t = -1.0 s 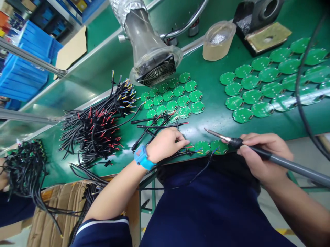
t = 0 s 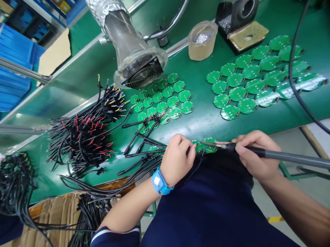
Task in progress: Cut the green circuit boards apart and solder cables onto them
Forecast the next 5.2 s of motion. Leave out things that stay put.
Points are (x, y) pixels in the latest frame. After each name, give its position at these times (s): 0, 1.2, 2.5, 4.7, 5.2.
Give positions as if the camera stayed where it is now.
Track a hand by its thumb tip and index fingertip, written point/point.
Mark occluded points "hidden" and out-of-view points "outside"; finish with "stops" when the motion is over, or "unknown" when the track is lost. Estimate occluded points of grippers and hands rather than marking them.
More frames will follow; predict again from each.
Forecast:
soldering iron: (264, 153) (261, 148) (261, 147) hidden (246, 147)
left hand: (195, 146)/(194, 149) (196, 146)/(194, 147) (197, 149)/(196, 148) (185, 139)/(184, 134) (164, 119)/(166, 116)

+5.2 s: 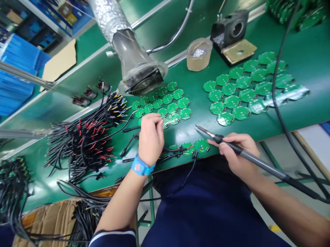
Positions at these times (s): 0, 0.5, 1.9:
soldering iron: (241, 152) (276, 152) (269, 152)
short black cable with red wire: (152, 123) (183, 146) (182, 146)
left hand: (165, 124)/(167, 122) (206, 144)/(204, 146) (206, 145)/(205, 147)
right hand: (221, 147)/(226, 141) (250, 146)/(256, 147) (241, 148)/(246, 147)

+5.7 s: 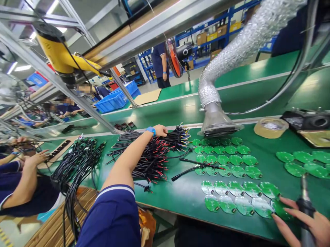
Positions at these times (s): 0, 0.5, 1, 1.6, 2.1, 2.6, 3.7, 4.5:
soldering iron: hidden hidden hidden (316, 233) (323, 233) (323, 238) outside outside
bundle of long black cables: (157, 137) (154, 129) (146, 122) (160, 137) (178, 155) (183, 158) stops
long black cable: hidden hidden hidden hidden hidden (202, 171) (180, 178) (181, 182)
two-row green circuit board panel: hidden hidden hidden (241, 195) (242, 196) (244, 196) (248, 195) (248, 195)
left hand: (166, 137)/(168, 135) (164, 129)/(163, 129) (156, 119)/(157, 123) unknown

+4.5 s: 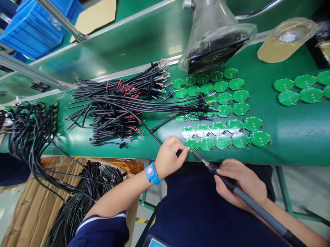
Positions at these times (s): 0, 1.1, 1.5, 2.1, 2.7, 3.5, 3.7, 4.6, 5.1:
soldering iron: (238, 191) (222, 196) (238, 189) (234, 180) (261, 173) (296, 188) (275, 196) (257, 193) (253, 195)
long black cable: (153, 135) (155, 138) (155, 139) (156, 139) (157, 139) (165, 137) stops
long black cable: hidden hidden hidden hidden hidden (166, 120) (166, 132) stops
left hand: (189, 150)/(186, 152) (189, 150)/(187, 151) (189, 149)/(187, 151) (189, 147)/(189, 150) (187, 146)/(185, 151) (217, 135)/(212, 134) (205, 150)/(203, 150) (203, 148)/(199, 149) (203, 148)/(199, 150)
right hand: (216, 174)/(215, 173) (206, 178)/(206, 176) (217, 174)/(217, 176) (213, 168)/(215, 163) (237, 164)/(244, 161) (260, 172)/(271, 169) (246, 179)/(253, 176) (233, 178)/(236, 174) (233, 179)/(234, 178)

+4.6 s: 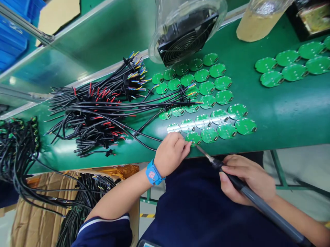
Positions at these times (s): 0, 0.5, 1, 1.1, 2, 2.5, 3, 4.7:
soldering iron: (242, 187) (240, 189) (235, 189) (230, 188) (239, 179) (247, 183) (271, 176) (297, 166)
left hand: (190, 145)/(186, 147) (190, 145)/(186, 147) (190, 144)/(186, 147) (191, 144)/(186, 147) (191, 143)/(192, 143) (189, 140)/(189, 144) (186, 127)/(182, 130) (199, 105)/(197, 106)
right hand: (220, 172)/(221, 169) (220, 174)/(220, 174) (213, 171)/(214, 170) (211, 172)/(213, 172) (216, 165)/(219, 161) (223, 166)/(226, 161) (242, 163)/(246, 157) (263, 153)/(272, 150)

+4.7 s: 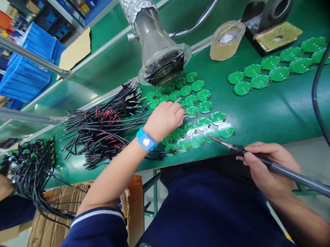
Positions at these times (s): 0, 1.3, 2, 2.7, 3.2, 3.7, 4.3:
soldering iron: (268, 163) (244, 184) (251, 189) (235, 185) (244, 177) (239, 175) (259, 168)
long black cable: (142, 122) (154, 143) stops
left hand: (183, 116)/(182, 118) (196, 147)/(193, 149) (196, 147)/(192, 149) (195, 145)/(192, 150) (194, 144)/(193, 146) stops
right hand: (242, 154)/(247, 151) (223, 170)/(226, 173) (227, 171)/(225, 171) (217, 170)/(219, 169) (222, 164)/(224, 160) (220, 163)/(220, 159) (237, 160)/(238, 156)

